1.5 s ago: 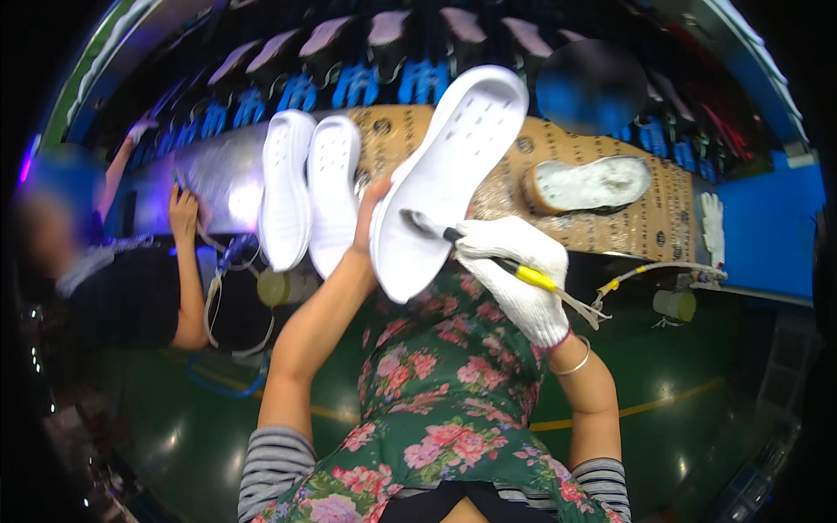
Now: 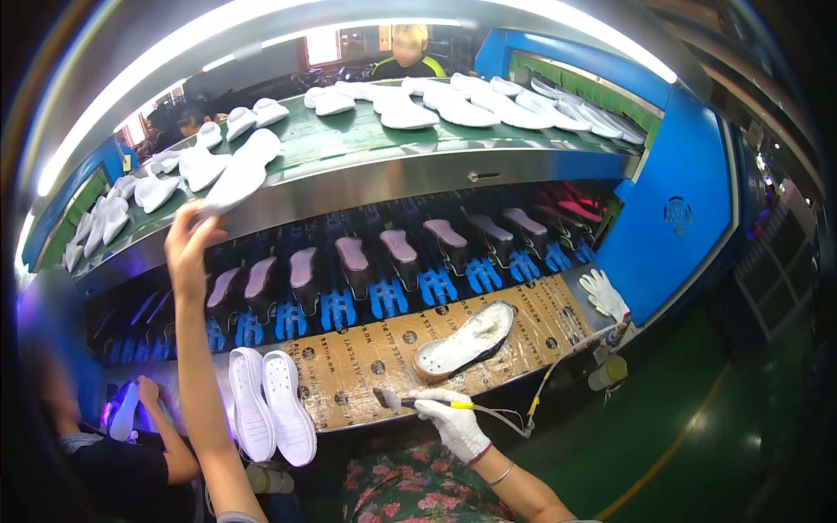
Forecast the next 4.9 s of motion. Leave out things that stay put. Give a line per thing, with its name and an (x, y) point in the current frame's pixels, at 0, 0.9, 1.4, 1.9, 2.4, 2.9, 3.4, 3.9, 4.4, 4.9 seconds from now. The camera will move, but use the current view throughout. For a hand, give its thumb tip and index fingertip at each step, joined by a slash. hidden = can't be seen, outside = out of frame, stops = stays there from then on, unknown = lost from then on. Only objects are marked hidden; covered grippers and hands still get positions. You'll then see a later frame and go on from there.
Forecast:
glue brush with yellow-taped handle: (425, 403) (388, 432) (368, 419) (352, 454) (374, 454) (361, 477) (367, 476) (365, 492) (371, 484) (385, 459)
white shoe sole: (241, 174) (380, 470) (370, 444) (362, 448) (345, 446) (316, 427) (306, 421) (324, 402) (377, 420) (376, 401)
left hand: (208, 224)/(205, 208) (335, 456)/(399, 457) (330, 444)/(375, 418) (318, 456)/(359, 424) (308, 443)/(354, 421) (274, 440)/(342, 420) (260, 427)/(318, 398) (269, 402)/(349, 395) (345, 405)/(373, 411) (348, 376)/(381, 381)
right hand: (420, 404)/(415, 394) (382, 441)/(375, 430) (368, 432)/(350, 417) (359, 464)/(344, 455) (368, 467)/(355, 456) (368, 489)/(351, 482) (366, 492)/(351, 485) (373, 502)/(354, 495) (375, 494)/(360, 487) (384, 465)/(378, 456)

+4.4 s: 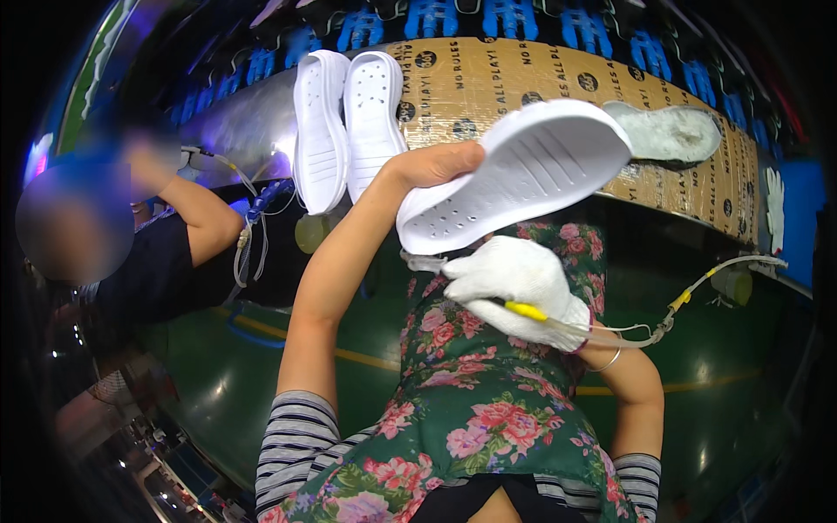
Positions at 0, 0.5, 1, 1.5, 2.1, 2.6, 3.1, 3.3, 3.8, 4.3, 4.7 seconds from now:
glue brush with yellow-taped handle: (473, 284) (509, 251) (530, 200) (513, 190) (497, 183) (464, 226) (482, 212) (470, 272) (473, 270) (481, 297) (482, 298)
white shoe sole: (513, 180) (518, 152) (443, 184) (475, 194) (473, 200) (448, 164) (425, 137) (422, 132) (451, 110) (484, 107) (545, 143)
left hand: (476, 144)/(507, 164) (493, 101)/(532, 127) (370, 164)/(445, 138) (401, 204)/(497, 181) (425, 223)/(487, 195) (396, 194)/(466, 161) (366, 170)/(470, 133) (366, 159)/(476, 129) (354, 140)/(482, 111) (361, 121)/(521, 147) (416, 106)/(545, 127)
right hand: (471, 298)/(457, 287) (504, 259)/(502, 243) (535, 206)/(534, 188) (513, 219)/(504, 190) (485, 224)/(464, 192) (456, 240)/(445, 225) (468, 249)/(458, 231) (466, 282)/(451, 271) (473, 282)/(454, 276) (475, 308)/(473, 296) (483, 312)/(466, 303)

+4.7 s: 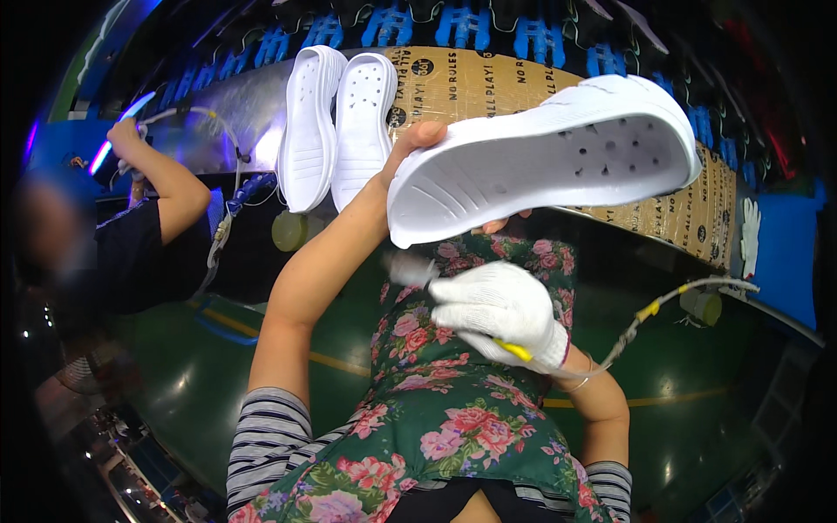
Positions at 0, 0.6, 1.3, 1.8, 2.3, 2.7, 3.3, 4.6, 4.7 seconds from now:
glue brush with yellow-taped handle: (460, 307) (462, 299) (553, 210) (642, 261) (588, 242) (578, 234) (574, 220) (515, 203) (506, 206)
white shoe sole: (536, 163) (505, 138) (493, 190) hidden hidden hidden hidden hidden hidden
left hand: (413, 115)/(535, 147) (402, 133)/(513, 144) (431, 175)/(501, 182) (308, 8)/(735, 37) unknown
right hand: (460, 321)/(445, 312) (454, 305)/(453, 297) (538, 216)/(541, 211) (640, 268)/(653, 260) (590, 244)/(596, 231) (576, 236)/(582, 222) (577, 221)/(572, 203) (518, 221)/(526, 198) (511, 222)/(517, 199)

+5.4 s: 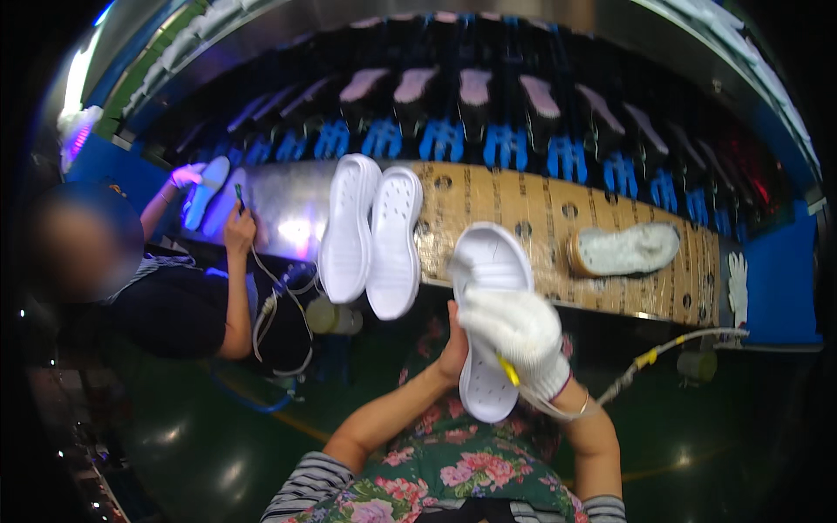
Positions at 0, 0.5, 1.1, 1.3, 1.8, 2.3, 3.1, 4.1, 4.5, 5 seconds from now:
glue brush with yellow-taped handle: (484, 324) (512, 289) (494, 307) (477, 308) (491, 319) (469, 333) (471, 363) (535, 292) (511, 293) (508, 264)
white shoe sole: (489, 320) (473, 310) (455, 279) (449, 269) (432, 257) (417, 229) (492, 230) (430, 240) (465, 278) (481, 291)
left hand: (445, 298)/(501, 291) (425, 288)/(481, 274) (407, 270)/(468, 253) (390, 263)/(465, 247) (372, 256)/(478, 246) (354, 238)/(461, 218) (425, 195)/(518, 227) (395, 223)/(433, 201) (424, 292)/(479, 279) (434, 305)/(486, 284)
right hand: (487, 328)/(474, 309) (498, 314)/(496, 298) (481, 318)/(472, 306) (476, 326)/(467, 313) (481, 339)/(480, 324) (466, 344)/(459, 332) (467, 369)/(457, 361) (539, 290)/(536, 276) (510, 302)/(508, 287) (498, 286)/(487, 267)

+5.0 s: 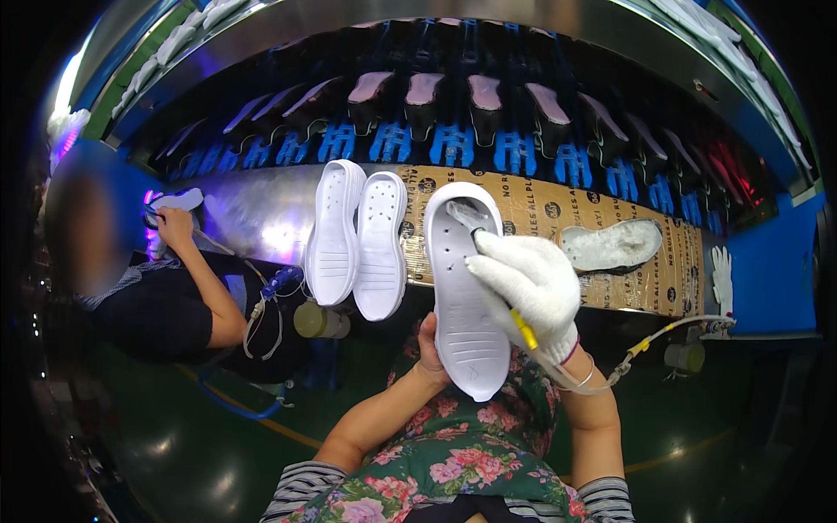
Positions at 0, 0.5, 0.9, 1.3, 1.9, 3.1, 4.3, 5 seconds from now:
glue brush with yellow-taped handle: (494, 261) (462, 305) (463, 313) (468, 300) (473, 338) (460, 354) (557, 307) (560, 307)
white shoe sole: (467, 290) (448, 283) (429, 253) (419, 237) (436, 216) (491, 212) outside outside
left hand: (422, 305)/(472, 284) (409, 296)/(460, 276) (382, 273)/(454, 245) (371, 257)/(450, 229) (369, 232)/(462, 212) (403, 211)/(493, 218) outside outside
right hand: (485, 283)/(474, 265) (462, 317)/(454, 300) (458, 323)/(451, 303) (457, 324)/(450, 312) (459, 351)/(452, 342) (452, 357)/(448, 351) (568, 311)/(571, 299) (555, 305)/(557, 292)

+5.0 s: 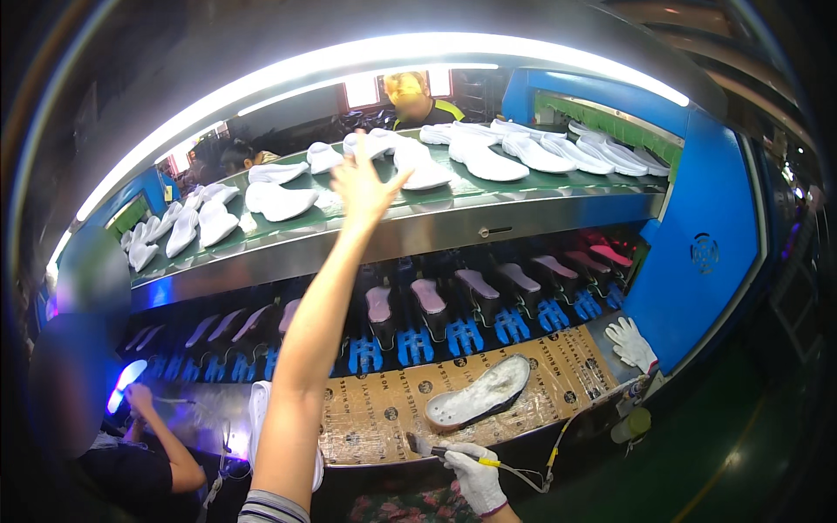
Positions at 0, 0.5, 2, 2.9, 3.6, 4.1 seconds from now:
glue brush with yellow-taped handle: (451, 454) (439, 432) (361, 459) (351, 499) (354, 511) (360, 496)
white shoe sole: (281, 200) (208, 304) (365, 484) (319, 450) (302, 434) (333, 423)
left hand: (401, 173)/(351, 131) (163, 359)/(152, 337) (326, 475)/(371, 455) (283, 456)/(352, 451) (259, 431)/(318, 417) (283, 411)/(359, 416)
right hand: (446, 454)/(445, 444) (440, 432)/(439, 421) (359, 477)/(344, 465) (354, 509)/(341, 498) (352, 516)/(338, 508) (359, 509)/(344, 501)

